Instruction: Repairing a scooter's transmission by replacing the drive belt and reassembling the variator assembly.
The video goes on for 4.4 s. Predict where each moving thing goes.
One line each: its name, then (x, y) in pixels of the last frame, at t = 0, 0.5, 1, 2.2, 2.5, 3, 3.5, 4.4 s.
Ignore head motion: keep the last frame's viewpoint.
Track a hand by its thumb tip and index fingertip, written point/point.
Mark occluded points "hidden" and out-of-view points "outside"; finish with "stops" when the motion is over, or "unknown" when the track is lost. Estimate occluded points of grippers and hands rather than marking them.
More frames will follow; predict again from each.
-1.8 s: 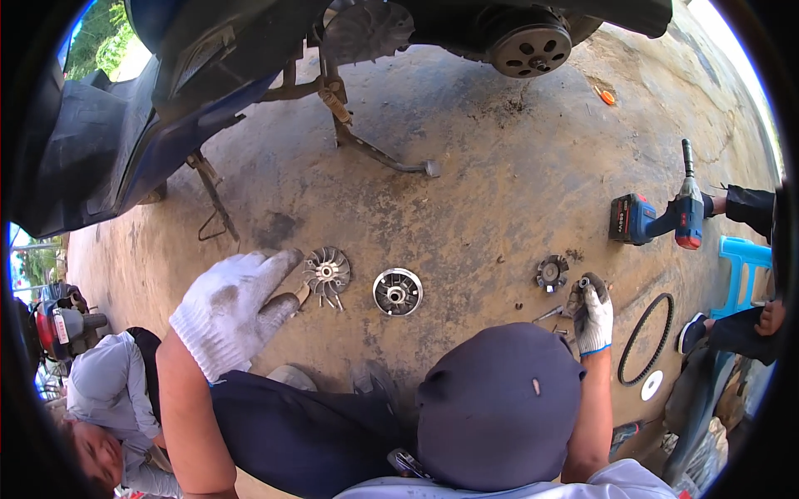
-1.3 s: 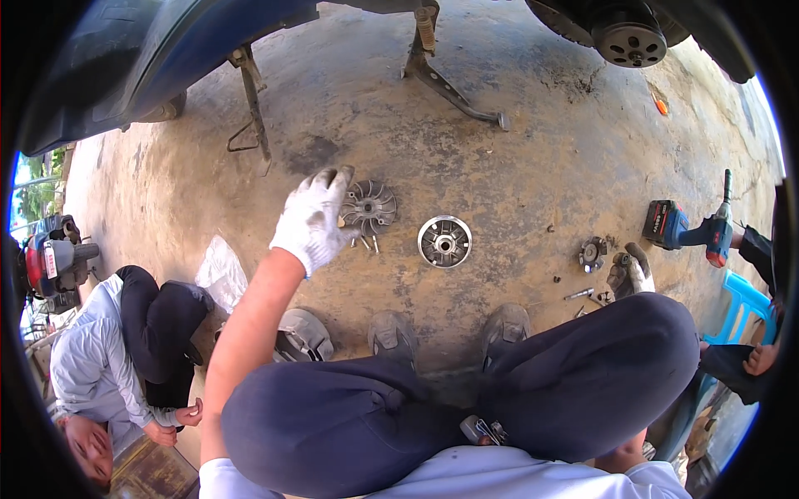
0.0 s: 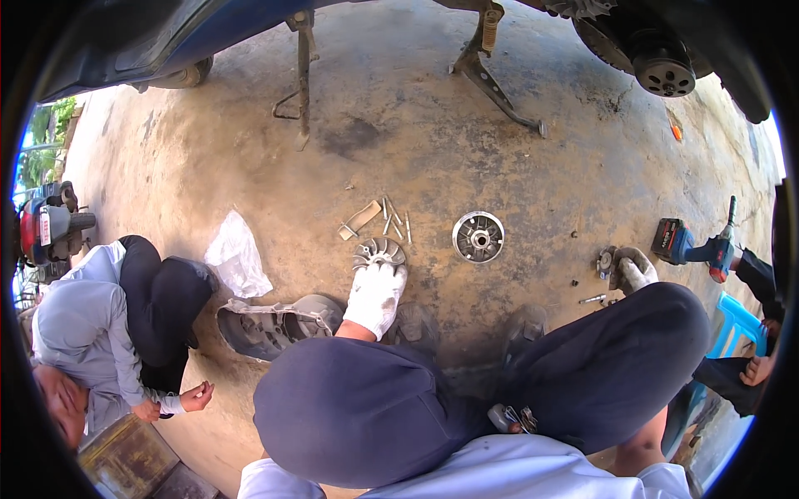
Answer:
finned metal variator fan plate: (380, 257) (377, 263) (377, 263) (377, 263) (377, 263) (377, 263) (377, 263) (392, 268)
round silver variator pulley: (478, 237) (490, 238) (516, 275) (493, 264) (555, 304) (565, 284) (639, 307) (649, 284)
cylindrical metal variator sleeve: hidden hidden hidden (504, 289) (517, 289) (540, 290) (592, 291) (621, 281)
left hand: (394, 286)/(399, 272) (476, 267)/(496, 225) (502, 296)/(522, 250) (481, 253)/(492, 245) (521, 307)/(526, 280) (501, 296)/(533, 251) (490, 253)/(516, 219) (413, 262)/(410, 238)
right hand: (623, 261)/(616, 255) (619, 272)/(613, 266) (582, 302)/(566, 310) (514, 298)/(517, 287) (530, 316)/(524, 306) (547, 256)/(528, 254) (602, 300)/(594, 287) (624, 291)/(620, 290)

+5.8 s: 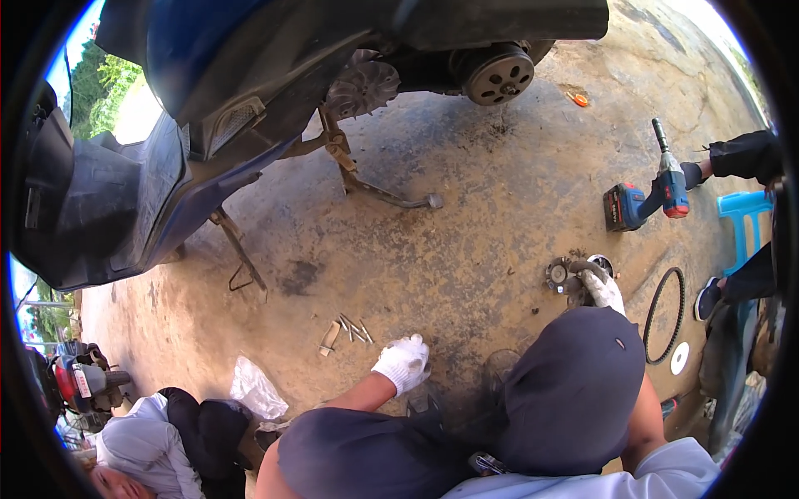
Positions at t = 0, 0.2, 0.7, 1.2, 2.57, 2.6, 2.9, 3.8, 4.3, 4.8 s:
small metal nut: hidden hidden (561, 249) (550, 161) hidden hidden hidden hidden hidden hidden
left hand: (426, 366)/(416, 356) (442, 361)/(433, 350) (363, 200)/(359, 212) (340, 75)/(366, 67) (355, 80)/(368, 71) (354, 79)/(367, 71) (348, 78)/(365, 70) (341, 79)/(349, 72) (355, 89)/(366, 83) (330, 85)/(349, 79)
right hand: (585, 275)/(575, 267) (581, 280)/(571, 272) (571, 246)/(550, 240) (568, 164)/(543, 153) (398, 118)/(395, 121) (396, 116)/(393, 118) (376, 100)/(381, 99) (373, 91)/(389, 105) (371, 91)/(386, 103) (368, 89)/(372, 105)

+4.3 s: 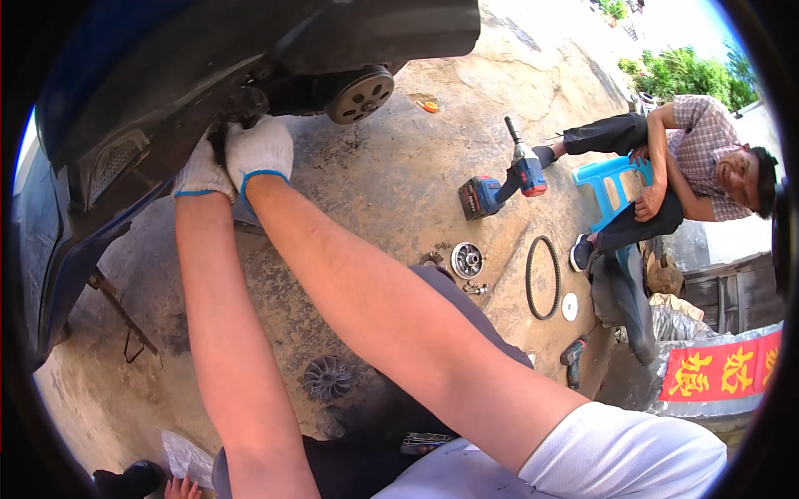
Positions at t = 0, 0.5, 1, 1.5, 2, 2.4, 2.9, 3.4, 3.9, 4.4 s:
left hand: (205, 117)/(215, 109) (181, 114)/(199, 106) (170, 113)/(186, 109) (169, 115)/(188, 115) (167, 109)/(191, 112) (162, 117)/(183, 122) (158, 113)/(180, 120) (166, 111)/(186, 111) (178, 113)/(198, 109) (187, 103)/(204, 95)
right hand: (224, 117)/(237, 130) (221, 116)/(223, 133) (214, 122)/(214, 136) (211, 123)/(213, 135) (214, 120)/(219, 125) (206, 130)/(211, 136) (219, 120)/(219, 129) (213, 121)/(214, 132) (225, 118)/(222, 136) (215, 118)/(221, 130)

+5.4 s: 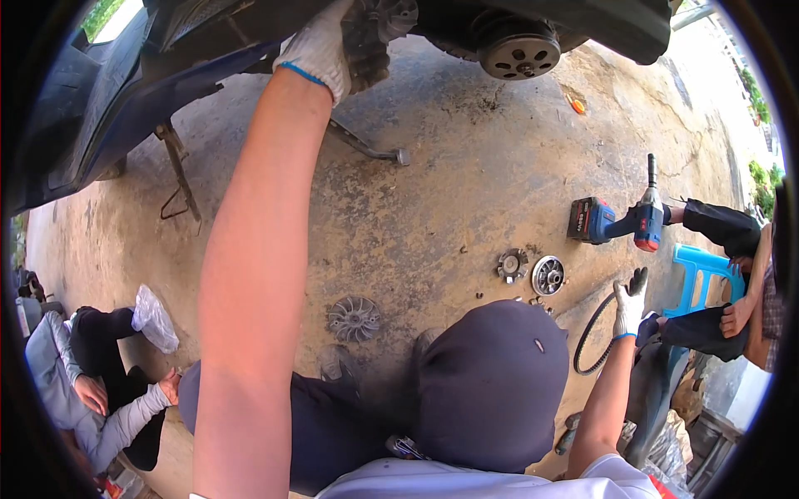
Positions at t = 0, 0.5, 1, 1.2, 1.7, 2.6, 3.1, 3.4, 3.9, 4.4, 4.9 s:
blue and red cordless impact wrench: (637, 222) (637, 215) (531, 196) (455, 167) (400, 138) (389, 121) (388, 103) stops
left hand: outside/(368, 20) outside/(379, 0) outside/(356, 10) outside/(369, 1) outside/(360, 11) outside/(364, 7) (414, 102)/(380, 85) (419, 103)/(395, 84) (408, 105)/(392, 89) (416, 101)/(391, 81) (417, 102)/(387, 79)
right hand: (620, 281)/(646, 265) (622, 202)/(630, 198) (480, 197)/(486, 153) (454, 155)/(433, 129) (424, 124)/(404, 112) (420, 108)/(393, 92) (409, 111)/(386, 96) (416, 108)/(388, 98) (404, 113)/(380, 101) (418, 105)/(387, 95) (415, 107)/(382, 97)

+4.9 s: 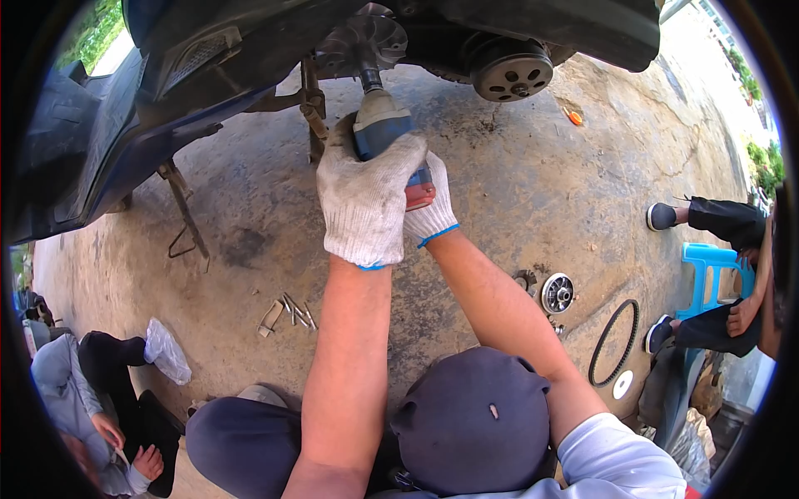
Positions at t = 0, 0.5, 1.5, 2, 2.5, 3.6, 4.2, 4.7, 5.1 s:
blue and red cordless impact wrench: (386, 141) (388, 139) (385, 140) (381, 140) (381, 140) (384, 139) (454, 228) (642, 347) (622, 379)
left hand: (416, 138)/(386, 114) (413, 136)/(385, 113) (413, 139)/(383, 112) (407, 141)/(377, 110) (408, 136)/(376, 110) (406, 136)/(376, 106) (441, 130)/(463, 145) (460, 214)/(451, 207) (388, 239)/(382, 239)
right hand: (415, 138)/(382, 130) (416, 137)/(384, 129) (391, 152)/(377, 134) (376, 156)/(371, 137) (394, 147)/(372, 131) (404, 142)/(376, 128) (471, 191)/(445, 175) (637, 329)/(650, 324) (613, 373)/(630, 363)

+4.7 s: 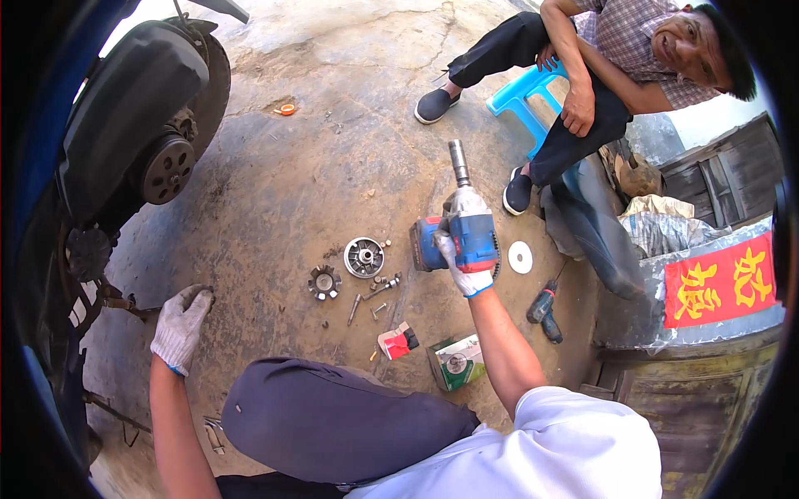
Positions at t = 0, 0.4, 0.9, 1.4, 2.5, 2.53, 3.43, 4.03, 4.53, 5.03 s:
blue and red cordless impact wrench: (466, 236) (488, 269) (515, 283) (505, 278) (481, 295) stops
left hand: (205, 294)/(207, 289) (190, 343)/(195, 343) (202, 344)/(200, 336) (90, 332)/(92, 324) (80, 330)/(48, 305) (80, 328)/(48, 304) (81, 334)/(46, 307) (77, 342)/(45, 312) (90, 404)/(87, 392) (126, 381)/(126, 384)
right hand: (441, 230)/(448, 215) (467, 276)/(474, 255) (492, 297)/(502, 280) (485, 288)/(480, 287) (117, 176)/(105, 170) (118, 176)/(106, 169) (113, 182)/(104, 191) (134, 348)/(143, 343) (160, 421)/(155, 419) (176, 427)/(177, 404)

